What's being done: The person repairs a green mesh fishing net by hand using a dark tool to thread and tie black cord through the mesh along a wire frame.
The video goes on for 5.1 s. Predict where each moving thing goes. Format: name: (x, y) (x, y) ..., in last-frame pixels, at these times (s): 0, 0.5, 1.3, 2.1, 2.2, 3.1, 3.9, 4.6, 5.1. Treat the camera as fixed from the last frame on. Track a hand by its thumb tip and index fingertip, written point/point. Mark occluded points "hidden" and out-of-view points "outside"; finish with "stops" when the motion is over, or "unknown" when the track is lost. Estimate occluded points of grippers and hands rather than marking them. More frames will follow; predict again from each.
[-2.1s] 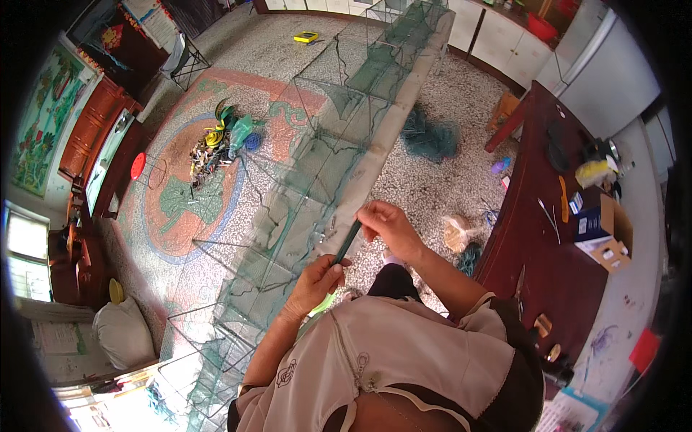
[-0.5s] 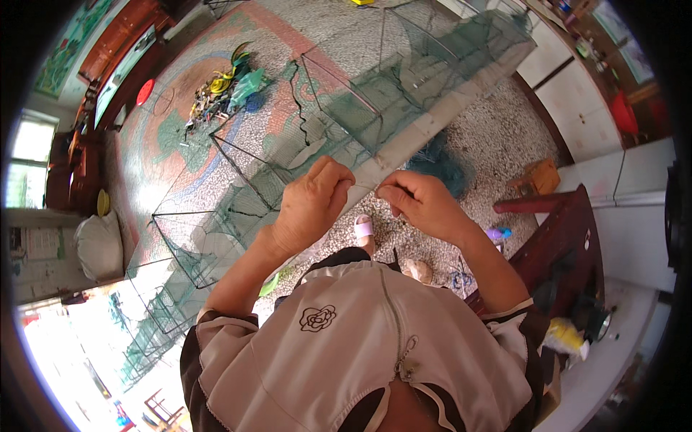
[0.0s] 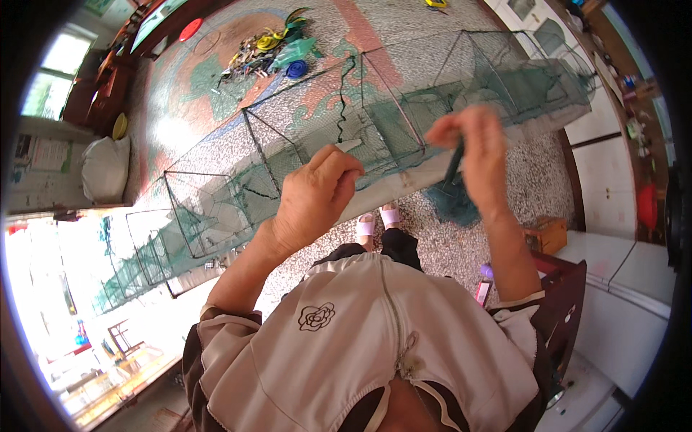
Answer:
dark green netting tool: (454, 164) (377, 132) (425, 128) (414, 77) (403, 73) (417, 7) (417, 29) (403, 39) (393, 16)
left hand: (350, 175)/(353, 171) (336, 137)/(340, 129) (316, 82)/(322, 74) (328, 43)/(342, 44) (331, 42)/(343, 45) (345, 16)/(347, 20) (351, 17)/(357, 18) (344, 16)/(343, 19) (357, 51)/(357, 50)
right hand: (469, 112)/(455, 122) (349, 140)/(343, 123) (387, 88)/(385, 95) (376, 35)/(374, 38) (362, 34)/(358, 33) (369, 2)/(372, 5) (368, 27)/(365, 9) (359, 41)/(361, 30) (358, 17)/(357, 11)

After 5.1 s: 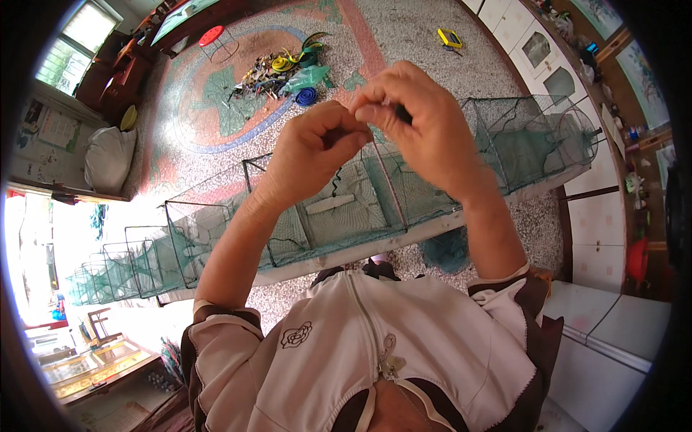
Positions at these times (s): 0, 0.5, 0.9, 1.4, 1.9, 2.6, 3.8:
dark green netting tool: (402, 113) (408, 125) (400, 129) (390, 122) (382, 133) hidden (373, 133)
left hand: (362, 136)/(362, 133) (350, 119)/(353, 123) (346, 116)/(351, 120) (339, 121)/(342, 127) (324, 116)/(330, 118) (322, 124)/(330, 126) (323, 133)/(326, 126)
right hand: (366, 110)/(367, 101) (368, 124)/(362, 114) (359, 121)/(361, 110) (354, 126)/(357, 115) (346, 127)/(354, 130) (331, 122)/(338, 128) (330, 127)/(341, 128)

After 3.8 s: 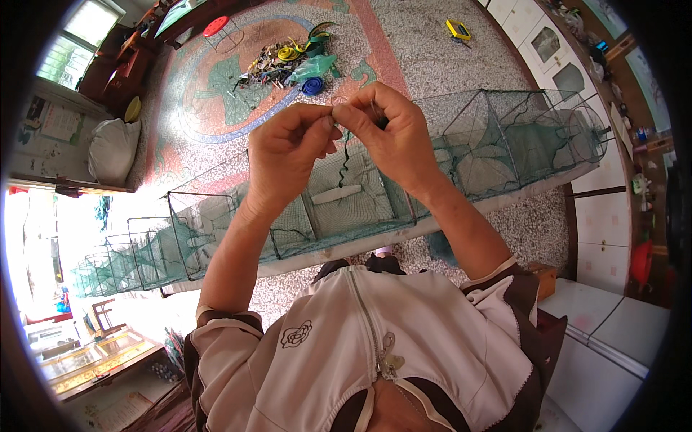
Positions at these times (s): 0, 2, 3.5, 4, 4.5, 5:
dark green netting tool: (381, 121) hidden (533, 29) hidden hidden hidden
left hand: (328, 121)/(331, 114) (321, 83)/(331, 90) (344, 111)/(344, 112) (330, 80)/(333, 91) (323, 84)/(330, 91) (339, 100)/(340, 111)
right hand: (336, 114)/(347, 115) (354, 143)/(360, 130) outside (426, 95)/(415, 78) (366, 143)/(369, 146) (348, 124)/(357, 124)

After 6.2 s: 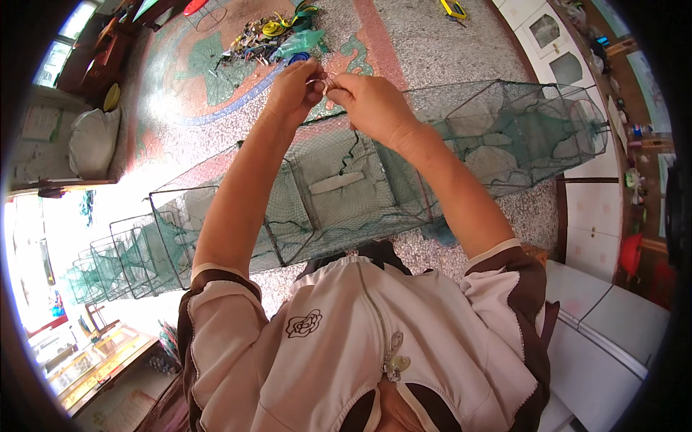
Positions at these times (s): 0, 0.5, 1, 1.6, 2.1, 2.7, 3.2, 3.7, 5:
dark green netting tool: (353, 124) (538, 24) (623, 60) (416, 182) (391, 155) (363, 127) (450, 79) (582, 32) (389, 164)
left hand: (312, 58)/(318, 67) (354, 74)/(356, 83) (364, 84)/(363, 91) (341, 62)/(348, 70) (355, 83)/(357, 90) (344, 66)/(348, 78) (352, 78)/(355, 86) (367, 78)/(367, 86) (361, 78)/(361, 89)

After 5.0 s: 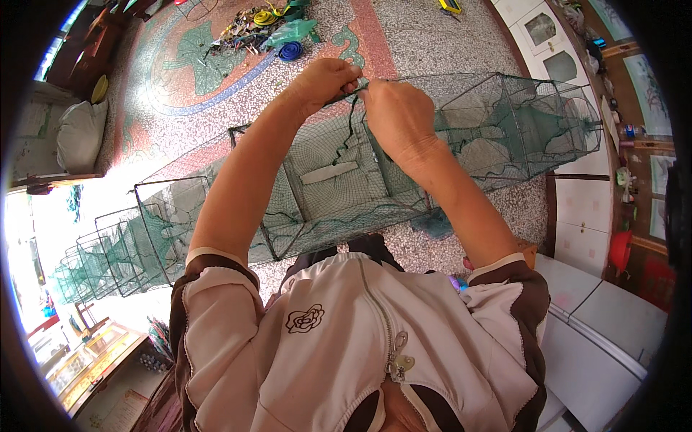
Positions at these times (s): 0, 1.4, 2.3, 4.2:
dark green netting tool: (386, 154) (576, 26) (407, 157) hidden
left hand: (359, 66)/(358, 77) (364, 62)/(366, 73) (357, 64)/(362, 70) (377, 59)/(379, 66)

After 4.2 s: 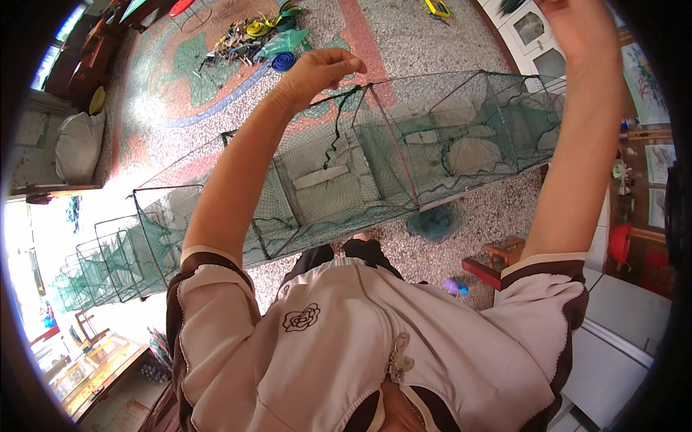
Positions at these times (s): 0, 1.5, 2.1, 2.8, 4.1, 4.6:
dark green netting tool: hidden (368, 124) (437, 12) (542, 37) (471, 86) (460, 80)
left hand: (360, 64)/(362, 70) (355, 61)/(359, 70) (361, 68)/(365, 76) (366, 71)/(368, 77) (351, 78)/(355, 83) (344, 75)/(348, 81)

